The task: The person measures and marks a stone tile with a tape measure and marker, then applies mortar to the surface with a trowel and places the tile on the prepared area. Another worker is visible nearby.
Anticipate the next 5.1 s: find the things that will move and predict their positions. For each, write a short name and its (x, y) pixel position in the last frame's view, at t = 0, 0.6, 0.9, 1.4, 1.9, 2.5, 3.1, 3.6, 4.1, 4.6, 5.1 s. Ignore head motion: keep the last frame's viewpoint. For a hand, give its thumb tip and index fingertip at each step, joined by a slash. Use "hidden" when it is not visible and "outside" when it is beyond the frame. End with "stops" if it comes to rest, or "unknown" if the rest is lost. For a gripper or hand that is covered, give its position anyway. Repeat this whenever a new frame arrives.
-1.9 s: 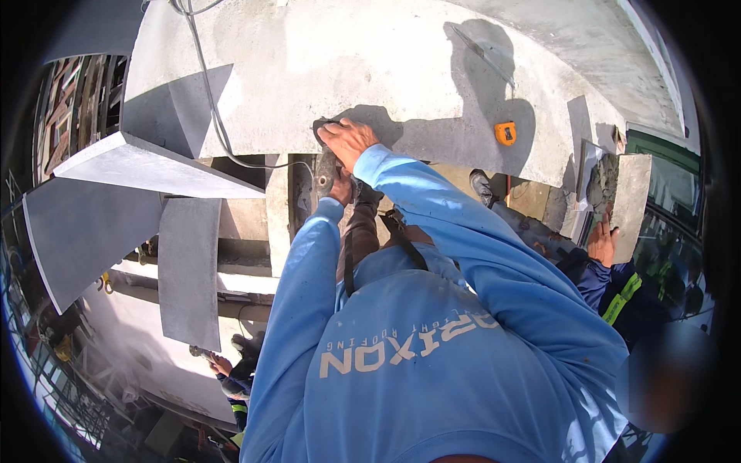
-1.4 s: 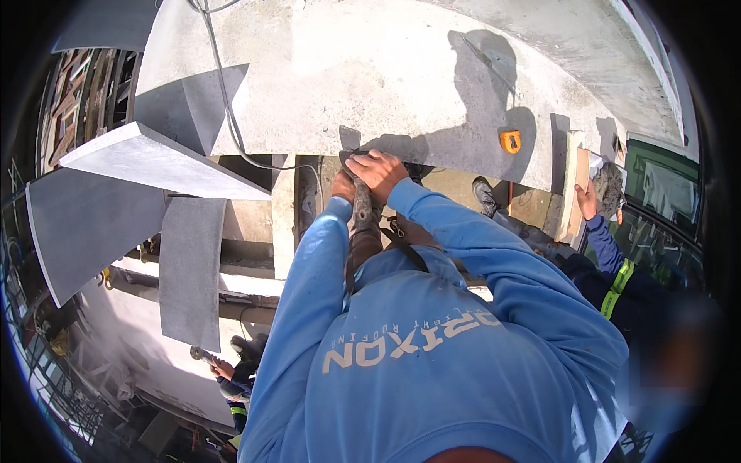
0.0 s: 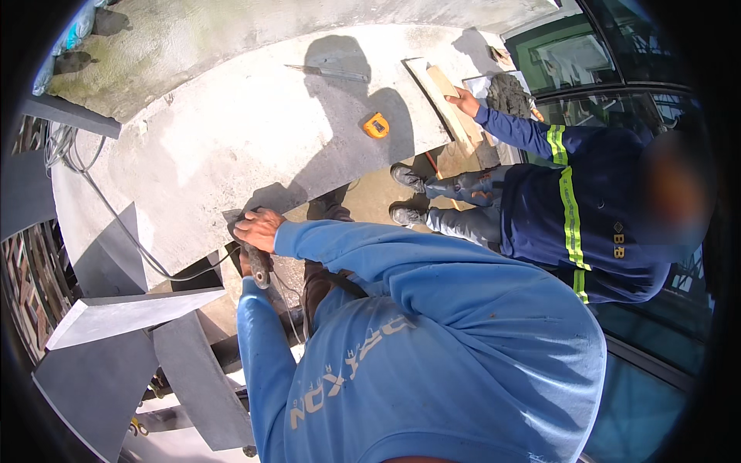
narrow putty knife: hidden (243, 252) (238, 245) (235, 246) (242, 239) (238, 233) (239, 198) (258, 155) (251, 146) (254, 147) (265, 134)
wide scraper with worn handle: (255, 257) (226, 240) (229, 239) (270, 268) (267, 247) (277, 223) (292, 200) (328, 143) (311, 156) (301, 184) (328, 146)
left hand: (249, 234)/(255, 238) (252, 231)/(255, 236) (248, 236)/(251, 239) (251, 238)/(245, 232) (248, 242)/(242, 239) (236, 230)/(231, 220) (229, 195)/(252, 185) (236, 170)/(259, 160) (229, 156)/(253, 150) (235, 151)/(258, 167) (246, 138)/(269, 153)
right hand: (244, 233)/(237, 226) (236, 226)/(235, 221) (242, 226)/(238, 218) (252, 239)/(246, 233) (260, 227)/(242, 224) (259, 216)/(238, 205) (282, 173)/(262, 152) (296, 133)/(287, 108) (288, 144)/(269, 117) (297, 152)/(277, 133) (323, 134)/(306, 108)

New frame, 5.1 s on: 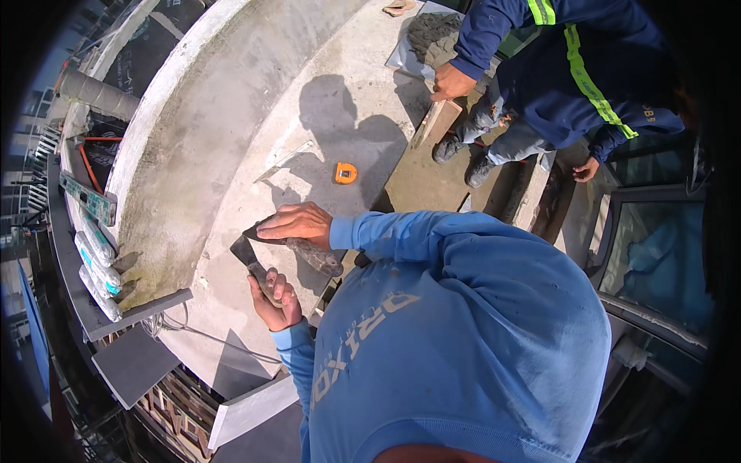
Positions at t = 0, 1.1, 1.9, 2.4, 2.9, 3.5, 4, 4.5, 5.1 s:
narrow putty knife: (256, 269) (263, 276) (250, 253) (258, 255) (255, 265) (250, 275) (238, 273) (243, 271) (251, 264)
wide scraper with worn handle: (296, 247) (301, 268) (292, 230) (304, 206) (294, 270) (286, 266) (286, 200) (271, 250) (276, 279)
left hand: (248, 278)/(265, 279) (248, 288)/(263, 280) (232, 264)/(249, 270) (242, 267)/(262, 274) (239, 276)/(256, 276) (249, 281)/(265, 275) (244, 279)/(243, 261) (273, 269)/(265, 265) (280, 279)/(263, 271)
right hand: (290, 239)/(261, 240) (283, 252)/(259, 247) (276, 232)/(257, 217) (293, 218)/(271, 205) (281, 249)/(254, 248) (285, 248)/(257, 248) (280, 210)/(269, 200) (278, 237)/(248, 240) (285, 255)/(253, 264)

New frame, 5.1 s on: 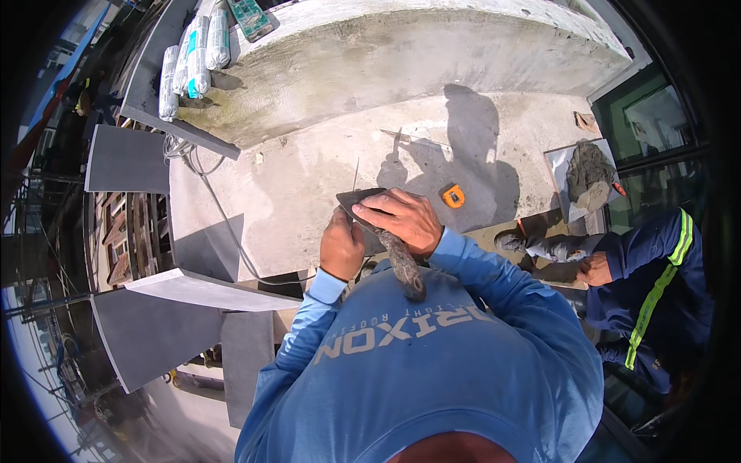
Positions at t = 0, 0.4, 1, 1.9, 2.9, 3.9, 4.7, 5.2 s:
narrow putty knife: (353, 197) (335, 222) (351, 225) (355, 218) (258, 186) (259, 192) stops
wide scraper with worn handle: (388, 238) (462, 125) (450, 62) (361, 224) (265, 180) (265, 186) stops
grey coiled power cable: (208, 185) (208, 185) (208, 185) (208, 185) (208, 185) (206, 198) (263, 179) (238, 179)
left hand: (352, 226)/(342, 207) (339, 239)/(331, 223) (357, 245)/(346, 233) (350, 219)/(362, 218) (276, 192)/(268, 196) (298, 290)/(296, 293) (295, 210)/(289, 214) (225, 202)/(228, 202)
right hand: (385, 217)/(359, 201) (439, 115)/(439, 109) (428, 55)/(430, 55) (359, 220)/(343, 210) (428, 147)/(426, 142) (342, 270)/(332, 262) (335, 239)/(333, 233) (331, 257)/(322, 248)

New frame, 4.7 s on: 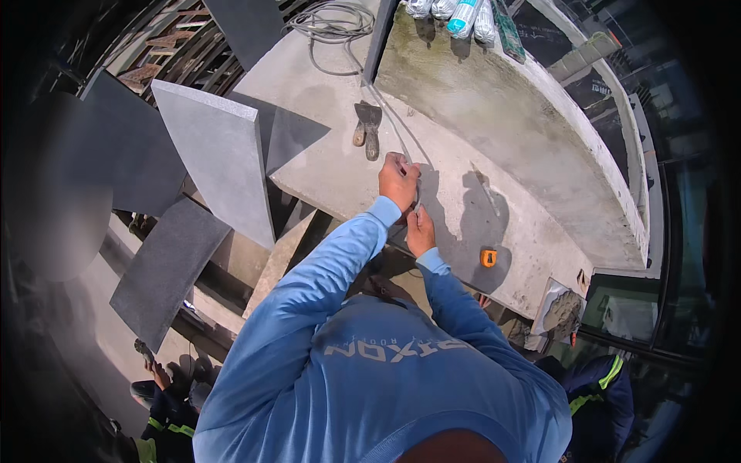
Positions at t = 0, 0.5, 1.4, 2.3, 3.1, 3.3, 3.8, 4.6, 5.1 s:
grey coiled power cable: (388, 119) (376, 100) (232, 34) (322, 25) stops
left hand: (417, 167)/(406, 164) (409, 108)/(401, 110) (105, 44)/(100, 44) (252, 79)/(250, 81) (259, 112)/(247, 101) (299, 229)/(290, 217) (299, 365)/(265, 351) (308, 404)/(272, 401) (312, 406)/(276, 401)
right hand: (410, 213)/(408, 208) (411, 224)/(405, 211) (415, 218)/(414, 208) (381, 192)/(381, 181) (378, 221)/(377, 210) (383, 201)/(385, 188) (337, 202)/(333, 179) (343, 203)/(342, 176) (345, 201)/(344, 176)

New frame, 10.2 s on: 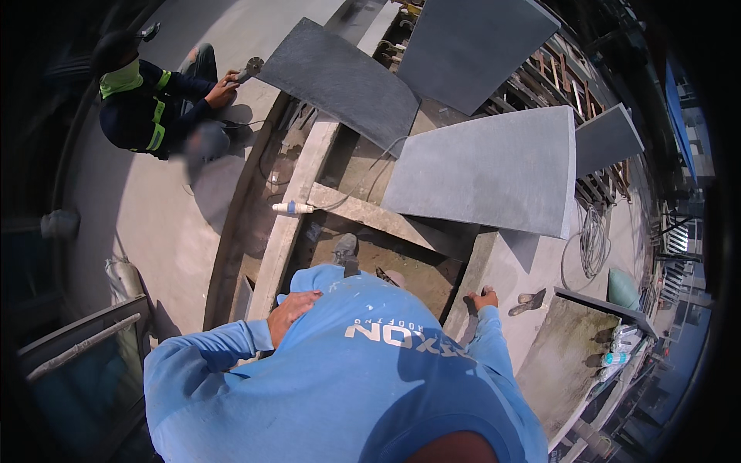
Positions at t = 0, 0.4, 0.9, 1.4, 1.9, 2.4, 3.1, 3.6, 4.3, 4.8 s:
orange tape measure: hidden hidden hidden hidden (440, 419) (440, 419) (492, 344) (488, 294) (509, 296) (511, 293)
left hand: (308, 337)/(312, 306) (306, 334)/(310, 305) (301, 337)/(312, 304) (299, 335)/(306, 307) (314, 271)/(327, 237) (373, 264)/(400, 237) (361, 239)/(352, 222) (330, 319)/(315, 317) (282, 216)/(274, 216) (337, 128)/(336, 139)
right hand: (470, 294)/(487, 289) (468, 296)/(487, 289) (467, 296)/(487, 289) (464, 295)/(484, 287) (458, 285)/(475, 282) (459, 349)/(464, 346) (481, 342)/(497, 345) (478, 297)/(496, 283) (493, 281)/(513, 283) (436, 253)/(449, 259)

